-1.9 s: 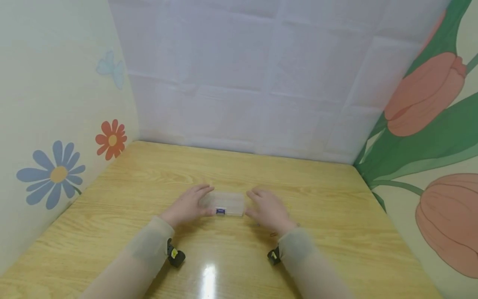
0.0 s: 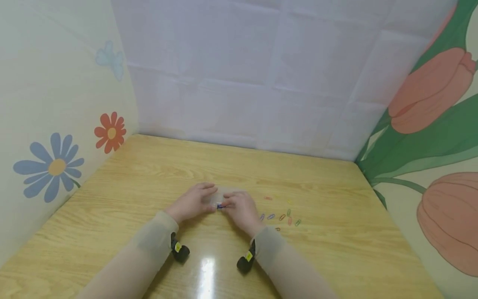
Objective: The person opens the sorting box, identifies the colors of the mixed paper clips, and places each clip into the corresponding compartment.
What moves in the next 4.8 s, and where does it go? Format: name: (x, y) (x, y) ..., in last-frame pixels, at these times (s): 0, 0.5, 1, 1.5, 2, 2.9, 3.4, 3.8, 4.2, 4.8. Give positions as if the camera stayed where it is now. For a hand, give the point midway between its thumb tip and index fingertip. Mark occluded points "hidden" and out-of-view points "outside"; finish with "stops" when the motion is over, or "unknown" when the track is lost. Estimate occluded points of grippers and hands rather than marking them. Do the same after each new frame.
right hand: (212, 208) (213, 209) (213, 208) (213, 217) (212, 215) (221, 201) (224, 201) (224, 201) (224, 200) (225, 196)

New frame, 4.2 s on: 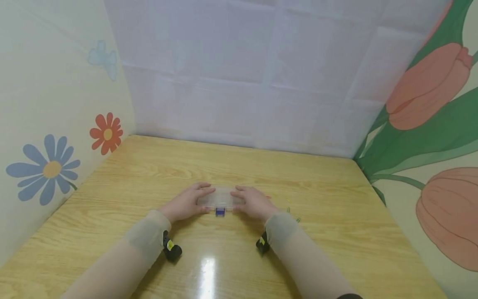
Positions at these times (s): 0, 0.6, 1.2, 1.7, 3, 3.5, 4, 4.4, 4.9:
left hand: (205, 199) (204, 196) (200, 189) (197, 188) (199, 192) (200, 194) (201, 196) stops
right hand: (223, 200) (224, 196) (226, 188) (230, 175) (232, 170) (224, 192) (225, 197) (227, 198) (229, 198)

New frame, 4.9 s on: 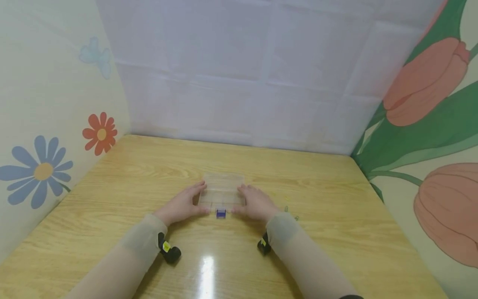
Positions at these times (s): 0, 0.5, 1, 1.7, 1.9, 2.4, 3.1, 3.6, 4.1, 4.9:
red paper clip: hidden hidden hidden (273, 228) (273, 228) (273, 228) (271, 228) (271, 228) (268, 226) (226, 197)

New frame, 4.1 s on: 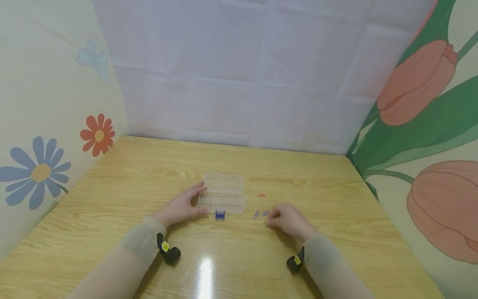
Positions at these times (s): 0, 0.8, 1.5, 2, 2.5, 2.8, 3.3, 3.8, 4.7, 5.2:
red paper clip: (266, 224) (223, 196) (203, 195) stops
right hand: (259, 222) (217, 196) (196, 196) (195, 195) (194, 195) (193, 192) (202, 191) (221, 190) (251, 196) (264, 202)

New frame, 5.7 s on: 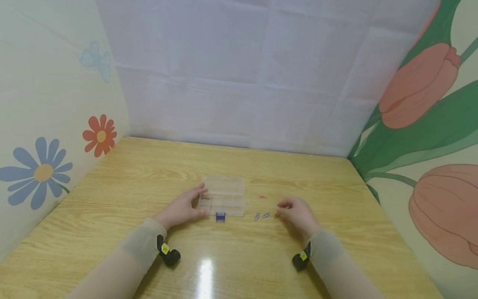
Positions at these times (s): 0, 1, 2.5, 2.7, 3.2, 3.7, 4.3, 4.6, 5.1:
red paper clip: (277, 215) (276, 216) (253, 199) (245, 197) (231, 195) (218, 195) (210, 194) (207, 194) (204, 196)
right hand: (269, 209) (269, 217) (246, 200) (239, 198) (224, 195) (212, 195) (204, 195) (201, 195) (197, 196)

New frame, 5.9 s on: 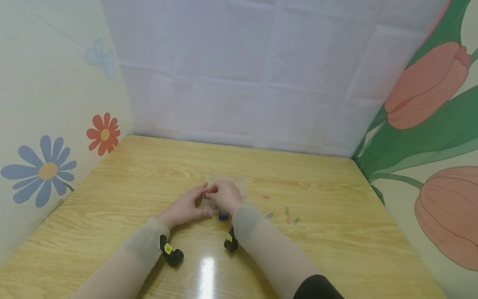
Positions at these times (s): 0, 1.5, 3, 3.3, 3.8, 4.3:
right hand: (198, 195) (242, 194) (261, 215) stops

